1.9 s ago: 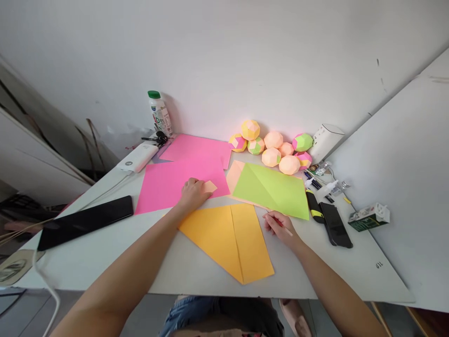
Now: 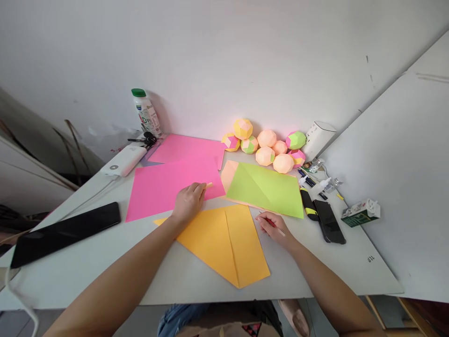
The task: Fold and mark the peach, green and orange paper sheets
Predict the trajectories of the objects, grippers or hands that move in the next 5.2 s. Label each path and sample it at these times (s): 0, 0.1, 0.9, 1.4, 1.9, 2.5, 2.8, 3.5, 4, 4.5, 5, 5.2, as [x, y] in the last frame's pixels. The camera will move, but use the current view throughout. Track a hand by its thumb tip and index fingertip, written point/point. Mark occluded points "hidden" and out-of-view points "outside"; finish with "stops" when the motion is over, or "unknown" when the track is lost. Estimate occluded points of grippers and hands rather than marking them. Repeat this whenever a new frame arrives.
small peach paper square: [208, 185] [212, 188] [242, 242] [241, 238] [244, 239] [247, 239] [248, 233] [249, 229] [249, 228] [249, 226] [251, 223] [251, 222]
thin red pen refill: [272, 224] [271, 224] [250, 230] [250, 222] [267, 235] [268, 225] stops
left hand: [204, 189]/[208, 187] [207, 191]/[211, 189] [237, 240]/[243, 232] [228, 246]/[240, 235] [235, 252]/[247, 231] [243, 263]/[252, 232] [250, 257]/[251, 224] [245, 247]/[251, 230] [245, 249]/[252, 229] [246, 247]/[250, 235] stops
right hand: [259, 218]/[256, 223] [259, 218]/[256, 222] [249, 243]/[242, 238] [249, 231]/[242, 229] [255, 225]/[247, 223] [257, 218]/[252, 218] stops

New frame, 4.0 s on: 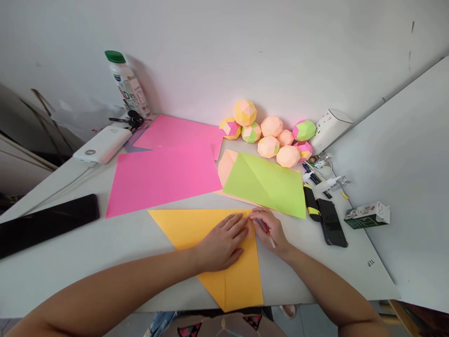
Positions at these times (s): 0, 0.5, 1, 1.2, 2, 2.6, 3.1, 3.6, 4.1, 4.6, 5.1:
small peach paper square: [247, 229] [248, 228] [249, 225] [249, 225] [248, 224] [249, 222] [244, 218] [242, 218] [243, 218] [243, 216] [244, 214]
thin red pen refill: [267, 229] [267, 229] [267, 231] [267, 231] [264, 240] [261, 234] [259, 228] [257, 226] stops
left hand: [241, 251]/[250, 229] [242, 250]/[248, 236] [242, 249]/[250, 235] [242, 249]/[250, 235] [243, 250]/[251, 229] [243, 252]/[252, 225] [237, 233]/[247, 227] [232, 227]/[239, 224] [236, 233]/[245, 224] [246, 253]/[246, 220] [246, 255]/[247, 220]
right hand: [256, 221]/[250, 220] [256, 221]/[250, 220] [256, 221]/[250, 221] [256, 221]/[250, 220] [256, 230]/[246, 225] [253, 223]/[246, 215] [251, 223]/[245, 223] [253, 225]/[246, 225] [254, 225]/[245, 223] [250, 231]/[245, 227] [251, 229]/[246, 223]

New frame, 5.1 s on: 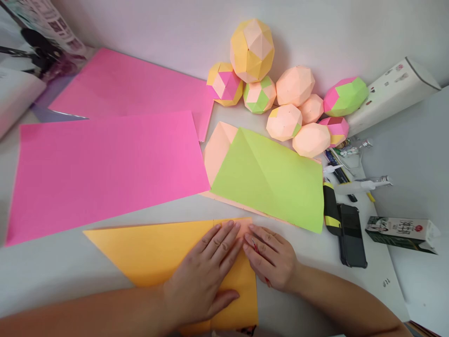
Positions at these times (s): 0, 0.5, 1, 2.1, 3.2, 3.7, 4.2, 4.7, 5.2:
thin red pen refill: [257, 252] [258, 252] [259, 253] [278, 247] stops
right hand: [250, 256]/[244, 248] [250, 259]/[244, 249] [251, 257]/[244, 248] [257, 233]/[253, 235] stops

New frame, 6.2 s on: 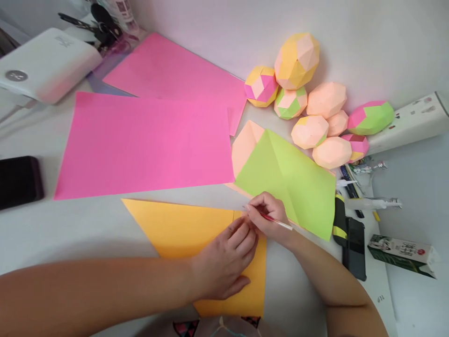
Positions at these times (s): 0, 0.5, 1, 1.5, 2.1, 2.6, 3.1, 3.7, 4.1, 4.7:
orange folded paper sheet: [200, 234] [200, 234] [200, 234] [200, 234] [200, 234] [200, 234] [225, 270] [230, 272] [210, 215] [203, 220]
small peach paper square: [241, 217] [241, 217] [241, 217] [241, 217] [241, 217] [252, 227] [257, 234] [267, 236] [268, 243] [239, 255]
thin red pen refill: [270, 219] [267, 221] [266, 221] [267, 221] [273, 210] [273, 246] [278, 247] [292, 254] [301, 257] [271, 282]
left hand: [253, 279]/[258, 234] [251, 279]/[257, 236] [252, 279]/[257, 237] [252, 279]/[257, 237] [251, 281]/[256, 239] [250, 278]/[250, 251] [223, 228]/[218, 211] [217, 225]/[222, 218] [200, 185]/[210, 177] [223, 256]/[232, 244]
right hand: [248, 206]/[252, 212] [246, 211]/[255, 219] [245, 212]/[256, 220] [245, 212]/[255, 220] [254, 200]/[262, 206] [263, 230]/[259, 225] [261, 240]/[266, 231] [279, 242]/[278, 240] [279, 250]/[283, 240] [251, 272]/[245, 269]

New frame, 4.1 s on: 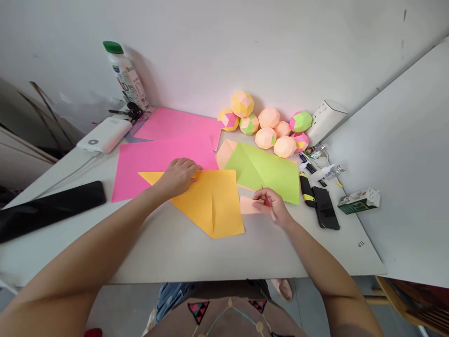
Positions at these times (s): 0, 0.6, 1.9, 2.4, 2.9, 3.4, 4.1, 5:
small peach paper square: [249, 205] [233, 221] [232, 224] stops
thin red pen refill: [269, 204] [254, 225] [249, 221] [248, 219] [244, 219] [243, 221] [245, 218] [244, 217]
left hand: [197, 178]/[203, 174] [220, 221]/[226, 216] [222, 242]/[231, 236] [221, 237]/[228, 227] [221, 233]/[227, 224] [219, 229]/[226, 225] [220, 232]/[229, 223] [219, 232]/[225, 228]
right hand: [253, 203]/[256, 199] [240, 223]/[235, 221] [237, 225]/[234, 217] [236, 224]/[233, 214] [234, 223]/[232, 214] [234, 221]/[232, 216] stops

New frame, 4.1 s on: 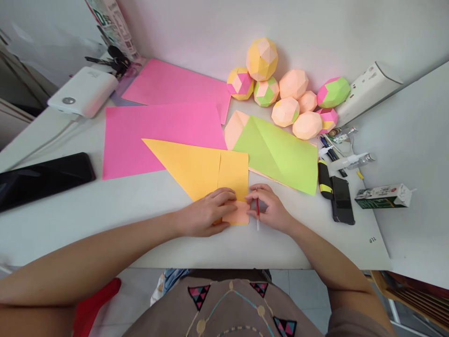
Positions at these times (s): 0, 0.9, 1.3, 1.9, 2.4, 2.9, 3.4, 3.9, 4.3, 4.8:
right hand: [247, 210]/[245, 202] [246, 209]/[245, 202] [246, 209]/[245, 202] [247, 210]/[246, 200] [247, 211]/[246, 201] [247, 211]/[246, 201] [246, 212]/[245, 202] [246, 212]/[245, 202] [245, 217]/[244, 202] [245, 221]/[243, 202]

